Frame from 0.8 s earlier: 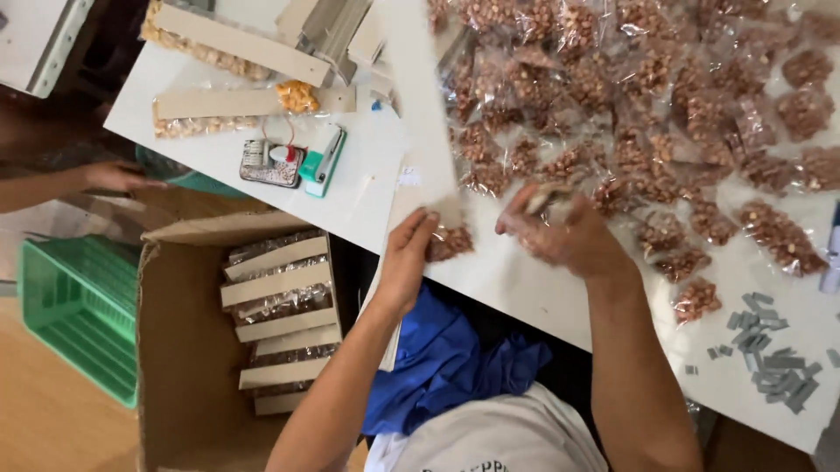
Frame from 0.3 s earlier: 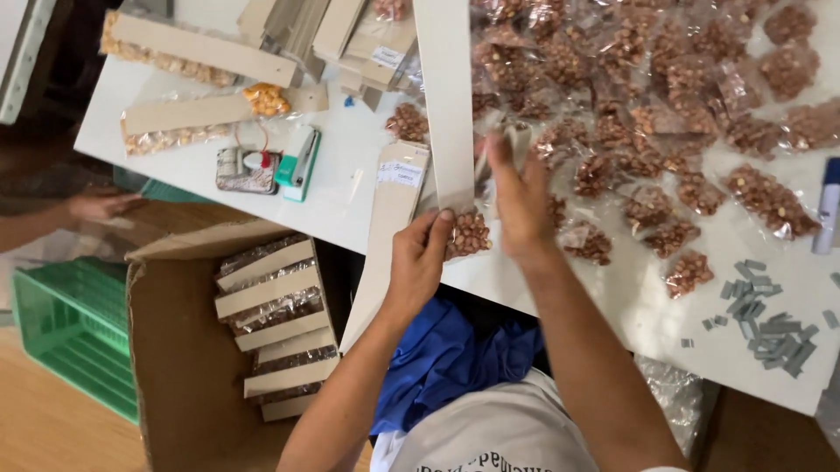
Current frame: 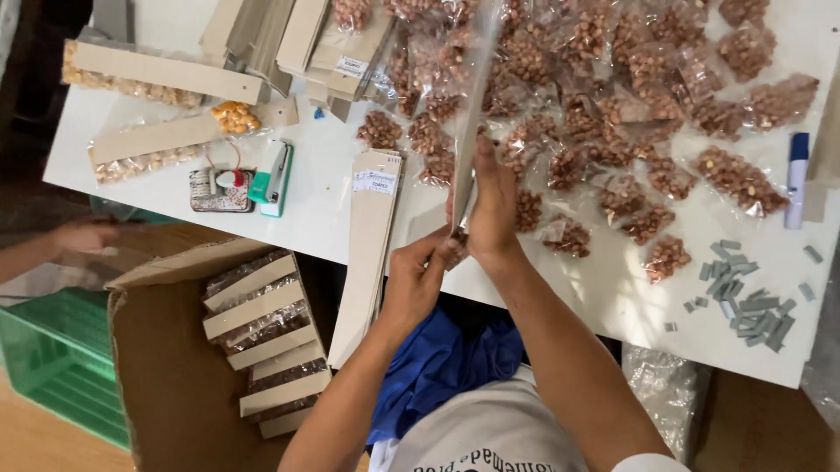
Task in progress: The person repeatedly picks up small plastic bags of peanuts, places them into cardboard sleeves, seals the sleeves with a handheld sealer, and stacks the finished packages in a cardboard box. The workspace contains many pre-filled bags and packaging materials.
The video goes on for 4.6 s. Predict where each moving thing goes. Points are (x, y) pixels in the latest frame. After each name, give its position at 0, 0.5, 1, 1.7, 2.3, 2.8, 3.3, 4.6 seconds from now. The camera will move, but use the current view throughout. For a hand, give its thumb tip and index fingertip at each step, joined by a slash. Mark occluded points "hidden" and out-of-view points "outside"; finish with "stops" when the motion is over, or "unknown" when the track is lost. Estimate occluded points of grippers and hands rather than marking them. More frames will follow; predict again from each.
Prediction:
long cardboard strip with label: (474, 115) (413, 90) (460, 102) (409, 125) (424, 123) (416, 132) (459, 125) (484, 128)
beige handheld stapler: (501, 166) (531, 192) (511, 151) (508, 189) (523, 190) (544, 249) (514, 209) (536, 189)
small bag of peanuts: (455, 241) (447, 239) (464, 243) (463, 277) (468, 278) (485, 286) (487, 290) (499, 299)
small bag of peanuts: (525, 210) (493, 248) (475, 251) (454, 255) (467, 260) (479, 268) (484, 272) (499, 281)
small bag of peanuts: hidden hidden hidden (478, 158) (469, 241) (473, 245) (480, 255) (497, 263)
small bag of peanuts: hidden hidden hidden hidden hidden (517, 222) (470, 238) (497, 246)
left hand: (453, 232)/(463, 248) (432, 208)/(433, 199) (443, 219)/(462, 239) (429, 221)/(428, 218) (438, 229)/(456, 253) (452, 227)/(457, 220) (451, 203)/(472, 213) (461, 203)/(485, 201)
right hand: (490, 142)/(448, 194) (488, 210)/(488, 196) (470, 157)/(471, 165) (497, 181)/(506, 173) (482, 181)/(489, 175) (549, 254)/(540, 222) (491, 220)/(505, 209) (512, 199)/(516, 184)

